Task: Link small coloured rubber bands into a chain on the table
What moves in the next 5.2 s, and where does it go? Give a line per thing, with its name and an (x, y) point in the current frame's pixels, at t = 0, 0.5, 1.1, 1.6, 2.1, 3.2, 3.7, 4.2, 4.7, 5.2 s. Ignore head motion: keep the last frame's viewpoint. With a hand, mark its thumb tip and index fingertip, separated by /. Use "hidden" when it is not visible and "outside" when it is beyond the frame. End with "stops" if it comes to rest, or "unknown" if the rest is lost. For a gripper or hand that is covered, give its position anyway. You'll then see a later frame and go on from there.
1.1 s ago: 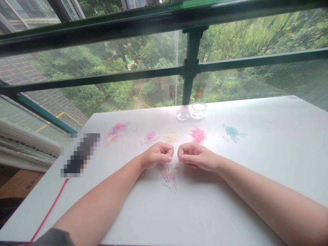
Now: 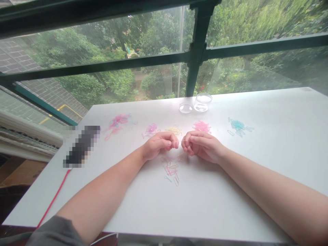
pink rubber band: hidden (179, 140) (150, 127) (149, 126) (148, 122) (153, 126) (154, 126) (150, 123) stops
purple rubber band: (173, 145) (176, 141) (150, 128) (149, 129) hidden hidden hidden hidden hidden hidden
left hand: (172, 145)/(172, 149) (178, 143)/(175, 143) (149, 128)/(151, 126) (148, 128)/(151, 126) (146, 127)/(150, 122) (153, 126)/(154, 128) (154, 126)/(155, 125) (151, 123)/(150, 122) (149, 124)/(148, 120) (153, 125)/(150, 119)
right hand: (189, 139)/(188, 147) (184, 141)/(183, 143) (183, 154)/(181, 156) (186, 157)/(180, 159) (185, 156)/(181, 159) (185, 156)/(183, 158) stops

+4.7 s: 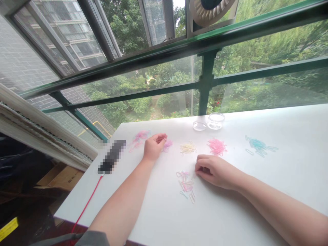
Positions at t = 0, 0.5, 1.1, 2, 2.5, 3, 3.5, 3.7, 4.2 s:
pink rubber band: (166, 138) (168, 139) (195, 163) (208, 147) (218, 140) hidden hidden hidden hidden
left hand: (167, 140)/(166, 136) (170, 140)/(167, 135) (194, 168)/(189, 164) (190, 163)/(187, 163) (188, 164)/(186, 164) (183, 162)/(186, 164) (180, 171)/(187, 171) (183, 170)/(188, 172) (192, 173)/(193, 173)
right hand: (202, 173)/(199, 175) (201, 172)/(200, 175) (199, 164)/(194, 157) (211, 147)/(209, 148) (224, 141)/(217, 141) (230, 139)/(220, 137) (202, 174)/(197, 173) (201, 171)/(199, 172) (203, 171)/(201, 171)

